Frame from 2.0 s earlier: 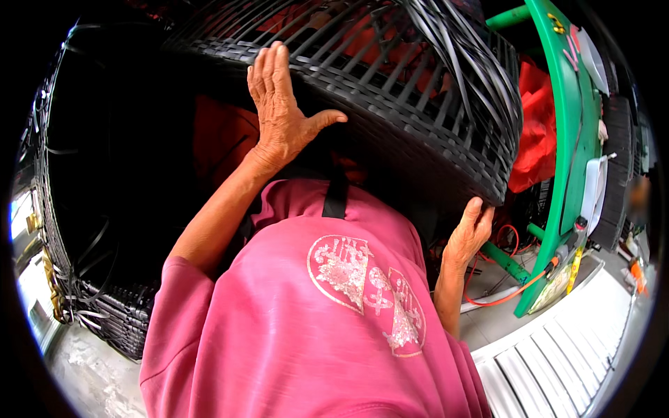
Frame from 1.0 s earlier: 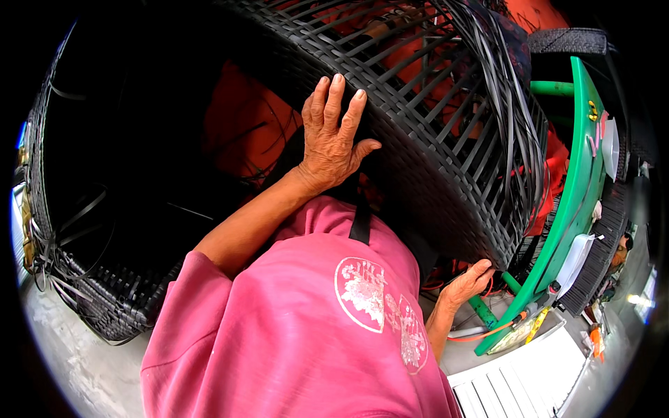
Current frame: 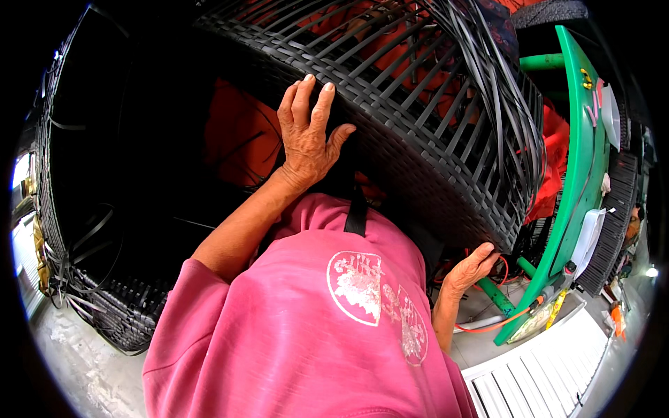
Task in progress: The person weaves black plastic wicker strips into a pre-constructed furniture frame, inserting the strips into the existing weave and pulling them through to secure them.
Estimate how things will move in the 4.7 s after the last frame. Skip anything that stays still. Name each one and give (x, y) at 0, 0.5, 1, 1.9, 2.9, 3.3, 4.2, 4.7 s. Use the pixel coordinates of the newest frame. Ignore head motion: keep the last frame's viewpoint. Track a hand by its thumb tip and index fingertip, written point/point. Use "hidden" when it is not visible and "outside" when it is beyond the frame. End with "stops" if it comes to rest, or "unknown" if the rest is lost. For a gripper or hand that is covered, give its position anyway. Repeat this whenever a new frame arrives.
black wicker furniture frame: (402, 104) (401, 101) (395, 76) stops
left hand: (353, 126)/(332, 85) (313, 88)/(308, 83) (336, 90)/(334, 103) (314, 85)/(316, 96) (336, 84)/(333, 100) (342, 83)/(338, 100) (341, 84)/(340, 102) (345, 84)/(343, 102)
right hand: (491, 243)/(500, 235) (496, 245)/(514, 241) (357, 79)/(358, 71) (305, 93)/(311, 70) (330, 87)/(344, 59) (350, 83)/(350, 55) (353, 74)/(348, 58) (354, 76)/(350, 59)

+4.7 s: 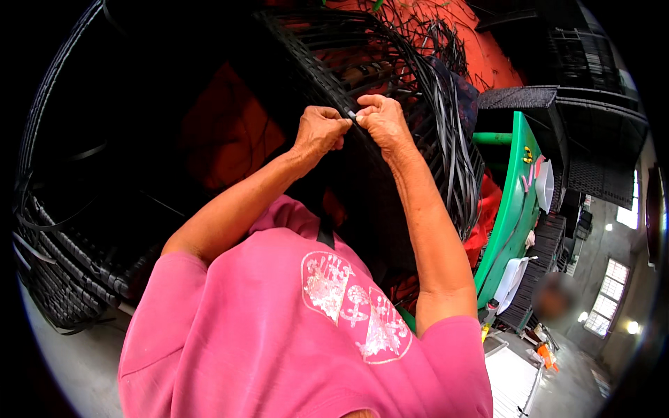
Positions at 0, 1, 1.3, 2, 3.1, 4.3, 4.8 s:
left hand: (351, 119)/(345, 132) (335, 134)/(344, 110) (335, 118)/(349, 104) (341, 118)/(340, 97) (351, 114)/(353, 95) (349, 120)/(352, 109) (348, 119)/(352, 109)
right hand: (358, 115)/(357, 101) (342, 126)/(350, 108) (352, 130)/(360, 109) (356, 127)/(361, 118) (356, 112)/(360, 99) (361, 117)/(365, 104) (358, 128)/(367, 102)

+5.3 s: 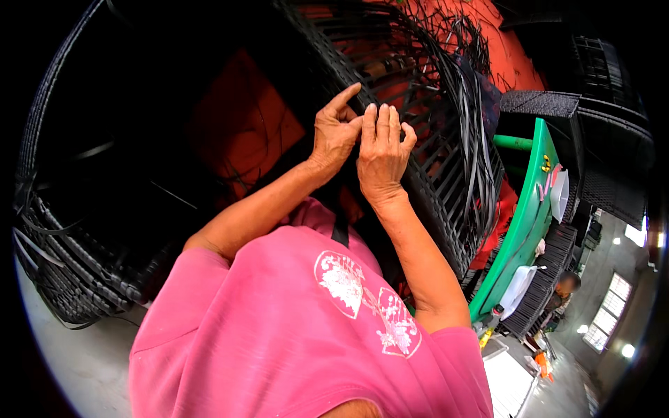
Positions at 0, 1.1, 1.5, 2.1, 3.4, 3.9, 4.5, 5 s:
black wicker furniture frame: (402, 120) (385, 106) (400, 125) (411, 137) (445, 173) (443, 180) stops
long black plastic wicker strip: hidden hidden hidden hidden (465, 177) (469, 192) (518, 237) (517, 266)
left hand: (369, 116)/(359, 87) outside/(245, 11) (250, 11)/(251, 10) (390, 158)/(420, 97) (463, 178)/(451, 176) (472, 189)/(460, 191) (574, 106)/(579, 131) (560, 210)/(558, 222)
right hand: (370, 129)/(377, 108) (369, 135)/(377, 110) (372, 136)/(380, 109) (396, 190)/(435, 165) (432, 251)/(443, 247) (470, 289)/(472, 287) (501, 256)/(495, 248) (574, 281)/(570, 271)

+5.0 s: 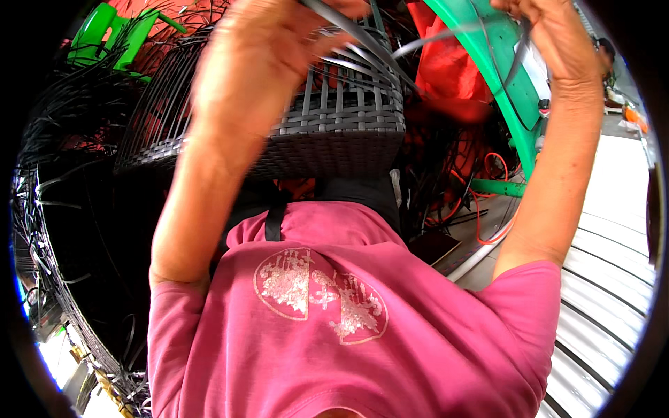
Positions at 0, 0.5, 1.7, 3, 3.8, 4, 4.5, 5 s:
long black plastic wicker strip: (392, 57) (430, 33) (411, 171) (348, 74) (327, 73) (305, 74) (299, 94) (266, 69)
left hand: outside (463, 143)/(466, 126) (334, 112)/(369, 111) (333, 66)/(328, 65) (313, 86)/(315, 80) (293, 68)/(294, 68) (289, 100)/(294, 90) (252, 75)/(254, 70)
right hand: outside (386, 114)/(382, 109) (440, 148)/(443, 141) (363, 81)/(360, 75) (339, 79)/(331, 71) (307, 80)/(304, 82) (305, 92)/(307, 91) (282, 80)/(281, 84)

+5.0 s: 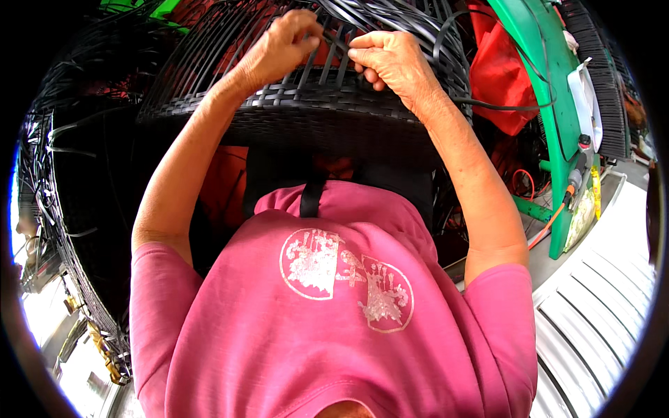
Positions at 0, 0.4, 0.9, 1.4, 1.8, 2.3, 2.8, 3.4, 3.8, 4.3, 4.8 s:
long black plastic wicker strip: (334, 42) (335, 69) (302, 42) (292, 53) (279, 66) (259, 50) (250, 70) (224, 73) (214, 70) (211, 75) (178, 71)
left hand: (317, 44)/(319, 39) (317, 77)/(327, 64) (282, 45)/(288, 39) (280, 55)/(283, 50) (257, 70)/(265, 60) (252, 54)/(251, 55) (239, 78)/(249, 66) (210, 79)/(215, 72) (206, 77)/(211, 71) (200, 86)/(207, 82) (171, 67)/(172, 67)
right hand: (352, 56)/(348, 60) (348, 67)/(353, 68) (319, 55)/(318, 55) (297, 53)/(294, 50) (295, 59)/(299, 62) (263, 51)/(266, 50) (247, 70)/(259, 70) (226, 72)/(235, 72) (215, 72)/(219, 69) (211, 79)/(216, 78) (179, 70)/(179, 72)

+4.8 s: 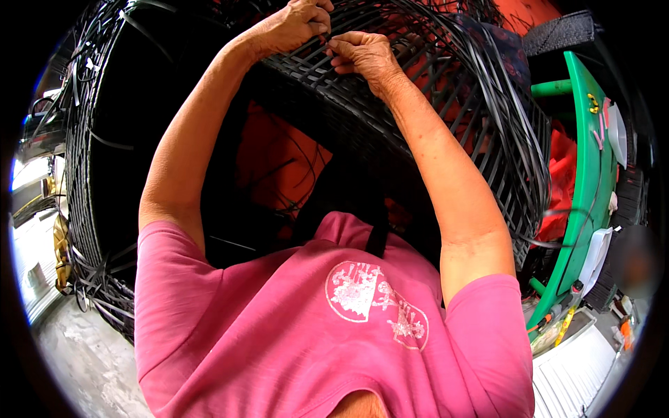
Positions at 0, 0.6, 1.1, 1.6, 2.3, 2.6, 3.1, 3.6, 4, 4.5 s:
long black plastic wicker strip: (326, 40) (315, 55) (304, 40) (300, 43) (283, 37) (319, 97) (325, 82) (329, 84) (320, 66) (286, 38)
left hand: (321, 29)/(319, 30) (308, 52)/(310, 50) (285, 27)/(285, 27) (290, 51)/(289, 48) (285, 36)/(279, 42) (317, 95)/(304, 98) (320, 76)/(314, 77) (315, 88)/(323, 82) (305, 50)/(302, 49) (249, 16)/(253, 26)
right hand: (332, 41)/(327, 43) (318, 54)/(320, 54) (314, 42)/(314, 40) (300, 44)/(306, 49) (376, 136)/(369, 92) (441, 185)/(438, 153) (332, 92)/(330, 86) (333, 88)/(340, 88) (339, 80)/(344, 69) (298, 56)/(296, 54)

